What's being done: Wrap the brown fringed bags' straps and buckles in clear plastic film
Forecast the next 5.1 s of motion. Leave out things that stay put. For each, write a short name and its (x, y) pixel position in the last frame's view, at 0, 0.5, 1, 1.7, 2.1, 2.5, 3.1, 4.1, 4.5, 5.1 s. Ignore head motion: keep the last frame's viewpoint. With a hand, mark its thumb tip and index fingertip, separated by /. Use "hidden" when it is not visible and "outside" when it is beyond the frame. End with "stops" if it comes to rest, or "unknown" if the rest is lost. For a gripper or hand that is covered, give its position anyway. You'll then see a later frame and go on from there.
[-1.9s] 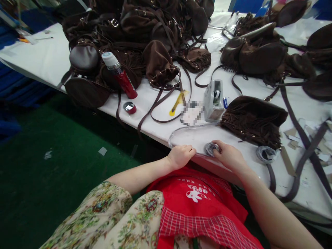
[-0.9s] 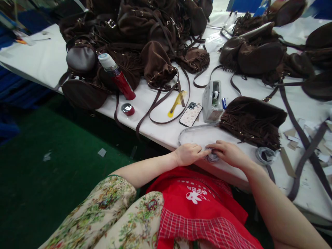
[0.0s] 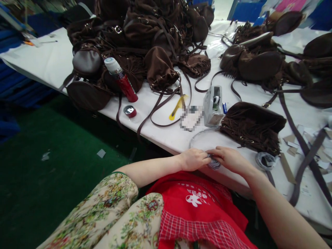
film-wrapped coiled strap: (214, 161) (215, 153) (218, 150) (221, 157) (224, 154) (224, 153) (224, 151) (229, 136) (229, 142) (223, 151)
left hand: (207, 165)/(207, 162) (214, 164)/(212, 158) (221, 160)/(216, 159) (215, 157)/(218, 149) (218, 159)/(216, 155) (220, 158)/(223, 155) (214, 155)/(222, 155) (227, 142)/(228, 143) (225, 147)/(224, 147) (221, 160)/(224, 156)
right hand: (214, 156)/(207, 153) (217, 155)/(215, 149) (221, 152)/(220, 147) (223, 152)/(216, 152) (226, 151)/(225, 147) (228, 150)/(224, 147) (283, 168)/(283, 169) (228, 145)/(228, 143) (233, 159)/(226, 155) (226, 159)/(224, 160)

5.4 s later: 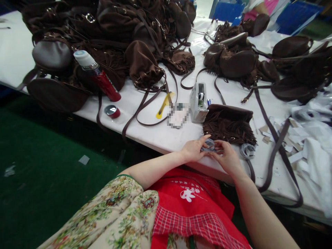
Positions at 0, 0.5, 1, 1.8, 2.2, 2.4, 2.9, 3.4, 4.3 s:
film-wrapped coiled strap: (209, 145) (210, 145) (213, 140) (214, 143) (214, 144) (212, 143) (211, 141) (214, 142) (213, 140)
left hand: (209, 154)/(209, 135) (211, 153)/(210, 151) (216, 146)/(213, 146) (213, 150)/(214, 147) (212, 151)/(214, 145) (212, 150)/(214, 147) (214, 145)/(215, 146) (214, 147)/(214, 149) (214, 142)/(212, 144)
right hand: (209, 151)/(212, 146) (215, 151)/(212, 153) (219, 147)/(213, 144) (206, 105)/(203, 106) (201, 106)/(202, 110) (203, 108)/(204, 110) (214, 135)/(212, 138) (213, 146)/(213, 152) (209, 145)/(208, 148)

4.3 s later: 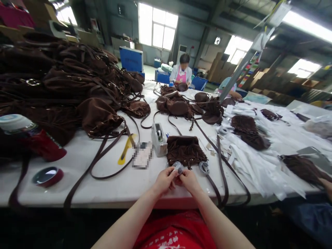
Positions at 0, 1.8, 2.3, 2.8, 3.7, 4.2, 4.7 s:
brown fringed bag: (185, 150) (184, 154) (212, 131) (250, 124) hidden hidden hidden
film-wrapped coiled strap: (178, 168) (194, 173) (233, 150) hidden hidden hidden hidden
brown fringed bag with oval base: (175, 107) (175, 107) (175, 107) (175, 107) (175, 107) (173, 97) (175, 100)
left hand: (178, 170)/(179, 172) (157, 178)/(159, 173) (157, 177)/(159, 173) (156, 177)/(159, 173) (141, 182)/(144, 172) unknown
right hand: (176, 174)/(176, 177) (193, 159)/(196, 168) (236, 132)/(235, 135) (192, 132)/(194, 136) (185, 146)/(186, 147) (174, 104)/(172, 105) (168, 123)/(168, 121)

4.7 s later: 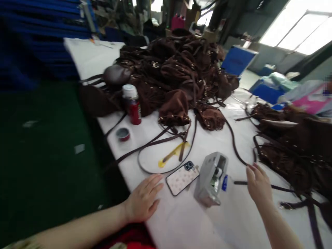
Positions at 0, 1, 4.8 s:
yellow comb: (174, 154) (189, 154) hidden
left hand: (154, 203)/(164, 189) (113, 124)/(114, 119) unknown
right hand: (244, 172)/(243, 167) (182, 156)/(187, 153) unknown

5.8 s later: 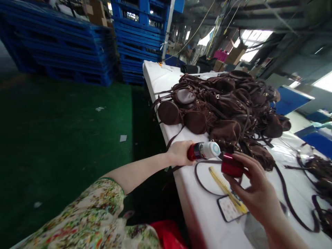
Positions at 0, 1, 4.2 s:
red thermos bottle: (202, 151) (141, 219) hidden
left hand: (195, 163)/(194, 149) (143, 232)/(150, 209) (154, 142)/(153, 139)

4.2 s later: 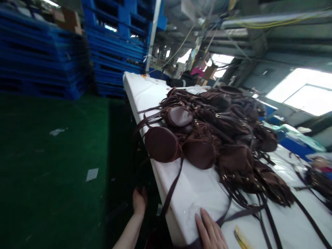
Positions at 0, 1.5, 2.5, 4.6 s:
yellow comb: (241, 239) outside outside outside
brown fringed bag: (200, 149) (222, 246) outside outside
left hand: (142, 189)/(139, 182) outside unknown
right hand: (198, 236)/(196, 214) outside outside unknown

